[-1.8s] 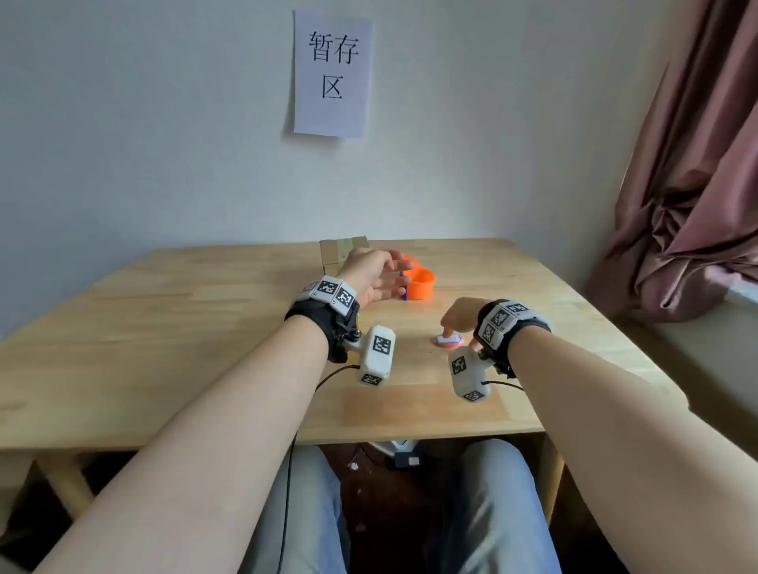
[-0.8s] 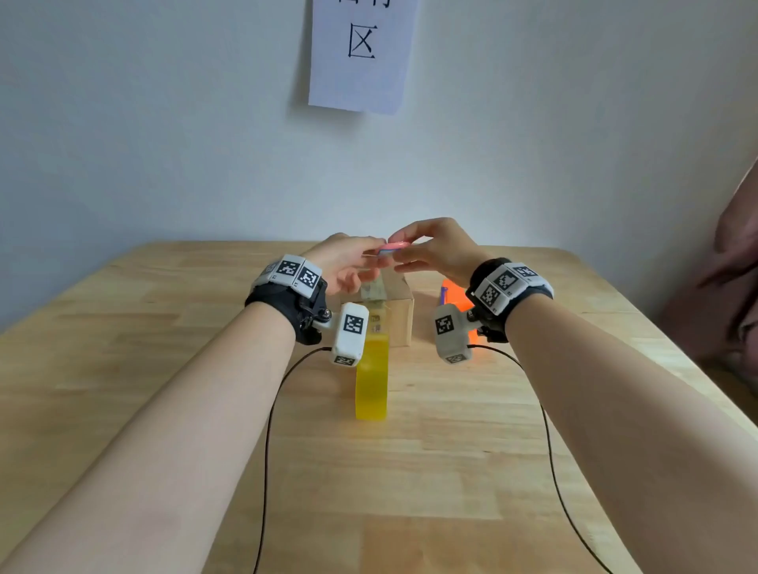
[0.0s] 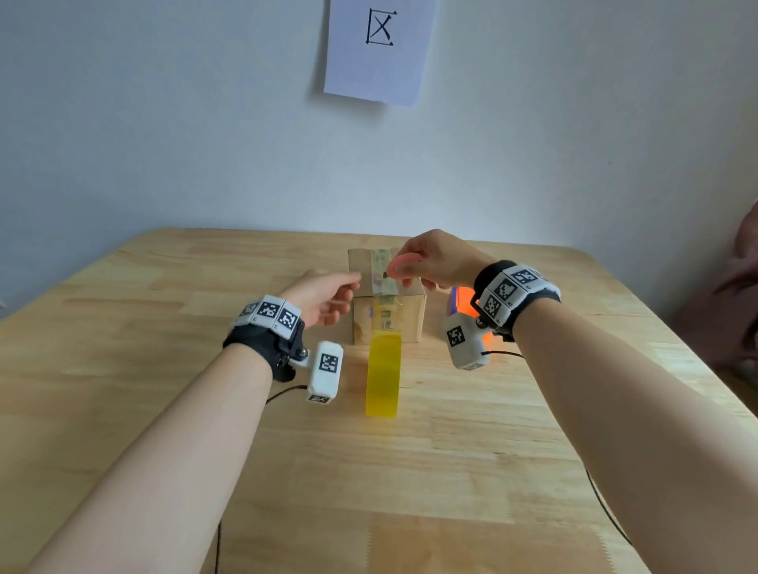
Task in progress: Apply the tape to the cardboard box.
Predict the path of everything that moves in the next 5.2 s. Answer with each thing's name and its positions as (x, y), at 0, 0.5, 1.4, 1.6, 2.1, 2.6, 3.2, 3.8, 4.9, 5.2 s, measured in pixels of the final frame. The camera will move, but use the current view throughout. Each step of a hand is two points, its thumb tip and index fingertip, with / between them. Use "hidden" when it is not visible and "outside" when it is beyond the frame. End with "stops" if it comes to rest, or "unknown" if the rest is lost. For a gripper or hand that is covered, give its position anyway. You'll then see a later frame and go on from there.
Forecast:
small pink box cutter: (404, 263) (398, 303) (379, 307) (377, 307) (389, 308) (391, 301) (390, 308) (405, 303) (439, 370) (431, 366)
left hand: (360, 279)/(357, 290) (392, 325)/(394, 331) (389, 342)/(390, 323) (388, 343)/(390, 325) (392, 341)/(396, 328) (390, 347)/(389, 323) (392, 346)/(388, 318) (392, 345)/(392, 318) (393, 348)/(389, 326) (394, 357)/(390, 328)
right hand: (395, 270)/(396, 274) (393, 315)/(396, 316) (377, 319)/(380, 318) (376, 320)/(377, 320) (391, 324)/(388, 322) (385, 316)/(390, 314) (393, 325)/(392, 325) (406, 317)/(407, 316) (429, 373)/(440, 375) (414, 345)/(420, 360)

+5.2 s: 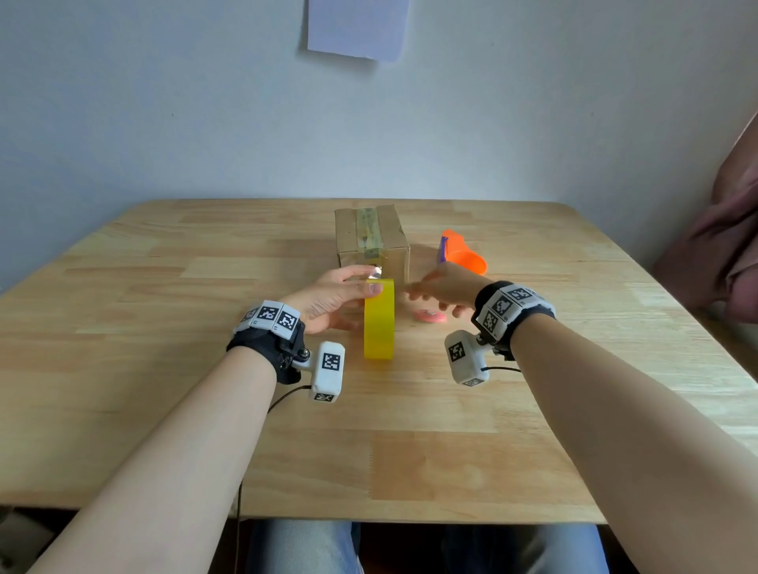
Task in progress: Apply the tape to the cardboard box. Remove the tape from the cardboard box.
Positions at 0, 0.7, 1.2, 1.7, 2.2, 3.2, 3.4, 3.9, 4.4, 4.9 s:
yellow packing tape roll: (379, 320) (469, 304) (498, 327) (524, 310) stops
left hand: (387, 291)/(383, 274) (373, 274)/(376, 283) (385, 281)/(380, 286) (373, 285)/(371, 291) (371, 287)/(369, 294) (357, 299)/(360, 304) stops
right hand: (406, 289)/(412, 305) (447, 278)/(469, 286) (468, 308)/(496, 309) (368, 246)/(366, 248) (360, 261)/(365, 249) (355, 286)/(368, 254) (366, 299)/(369, 253) (363, 297)/(368, 252) (360, 287)/(368, 254) (356, 277)/(363, 243)

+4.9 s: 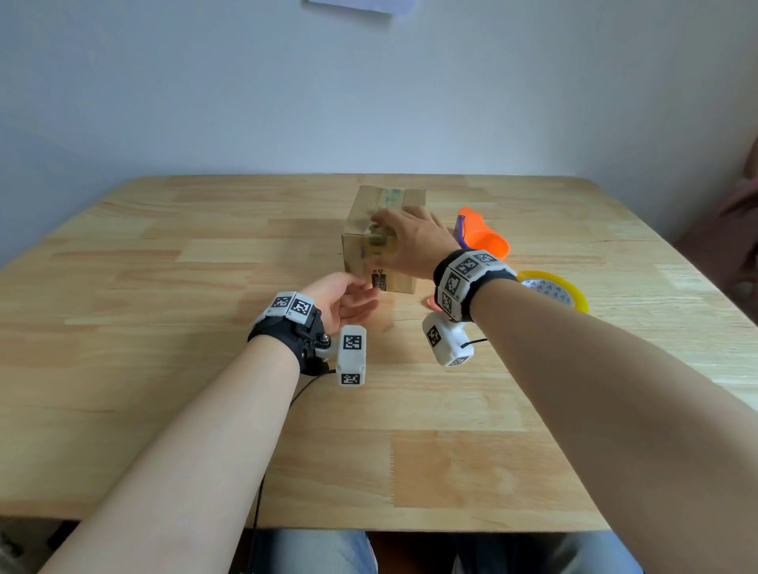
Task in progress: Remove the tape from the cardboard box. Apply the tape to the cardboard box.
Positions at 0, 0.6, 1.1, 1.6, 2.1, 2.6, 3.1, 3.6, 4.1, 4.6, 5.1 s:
yellow packing tape roll: (548, 295) (516, 317) (407, 287) (395, 265) (405, 263) (409, 266) stops
left hand: (367, 284)/(371, 287) (436, 265)/(440, 267) (413, 277)/(412, 271) (391, 279)/(391, 258) (419, 264)/(420, 253) (422, 273)/(422, 263) (422, 276)/(423, 262) (422, 288)/(430, 265) stops
right hand: (368, 261)/(375, 223) (505, 307)/(512, 277) (414, 256)/(416, 245) (391, 255)/(397, 222) (408, 230)/(407, 223) (411, 239)/(411, 231) (410, 236)/(407, 222) (414, 239)/(413, 229) (411, 243)/(414, 241) (410, 240)/(411, 237) (402, 240)/(410, 230)

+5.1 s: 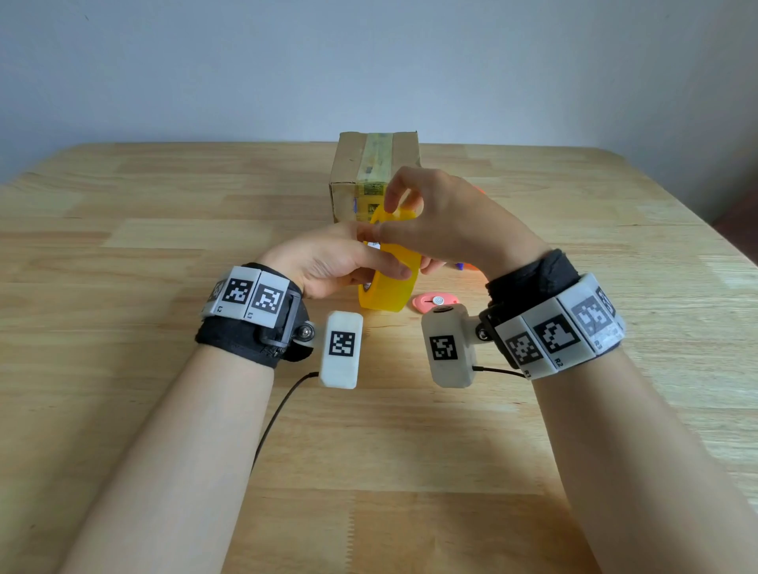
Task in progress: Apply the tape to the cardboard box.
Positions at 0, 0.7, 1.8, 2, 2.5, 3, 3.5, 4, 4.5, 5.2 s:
right hand: (375, 223)/(387, 209) (363, 223)/(391, 209) (371, 225)/(390, 218) (365, 225)/(399, 228) (366, 226)/(397, 228) (369, 225)/(396, 215) (372, 226)/(400, 220) (373, 223)/(403, 210) (383, 207)/(398, 201) (372, 229)/(415, 216)

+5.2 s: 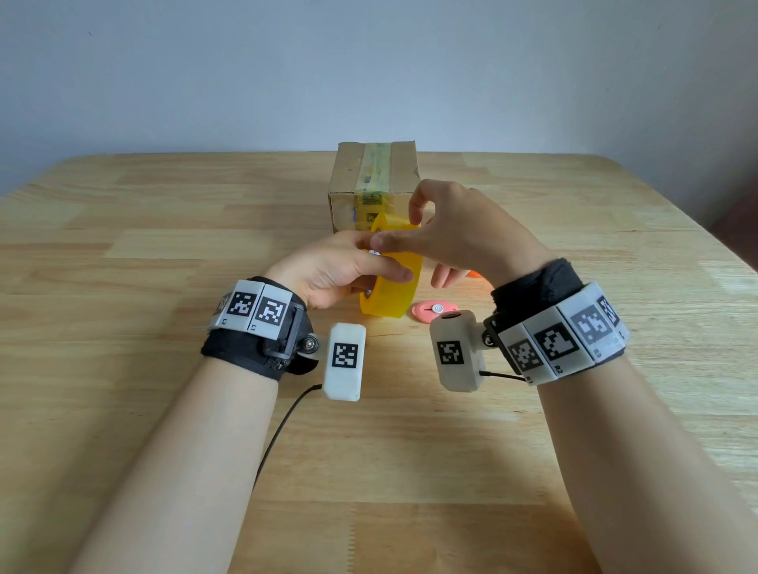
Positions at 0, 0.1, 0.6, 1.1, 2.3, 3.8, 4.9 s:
yellow packing tape roll: (391, 265) (391, 264) (392, 264) (390, 262) (417, 242) (416, 241) (428, 240)
left hand: (415, 282)/(414, 256) (418, 282)/(416, 254) (415, 290)/(415, 254) (416, 283)/(414, 257) (378, 199)/(382, 190) (345, 187)/(352, 188) (372, 195)/(381, 201)
right hand: (372, 239)/(413, 225) (370, 237)/(415, 228) (373, 231)/(416, 230) (369, 232)/(412, 218) (386, 215)/(404, 232) (383, 203)/(400, 181) (400, 193)/(431, 177)

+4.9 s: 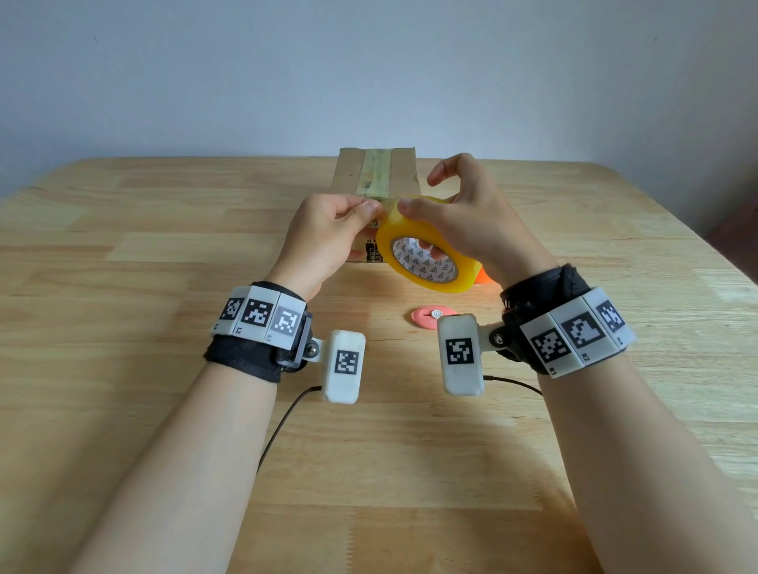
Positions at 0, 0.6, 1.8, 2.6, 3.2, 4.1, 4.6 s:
yellow packing tape roll: (428, 246) (430, 245) (373, 294) (392, 275) (400, 277) stops
left hand: (373, 202)/(382, 208) (370, 194)/(378, 199) (374, 189)/(376, 198) (402, 247)/(397, 219) (410, 234)/(409, 221) (393, 214)/(386, 206) (405, 208)/(398, 203)
right hand: (400, 201)/(431, 185) (403, 201)/(433, 183) (367, 235)/(373, 240) (387, 211)/(392, 215) (387, 208)/(390, 215) (395, 194)/(406, 207) (392, 195)/(403, 201)

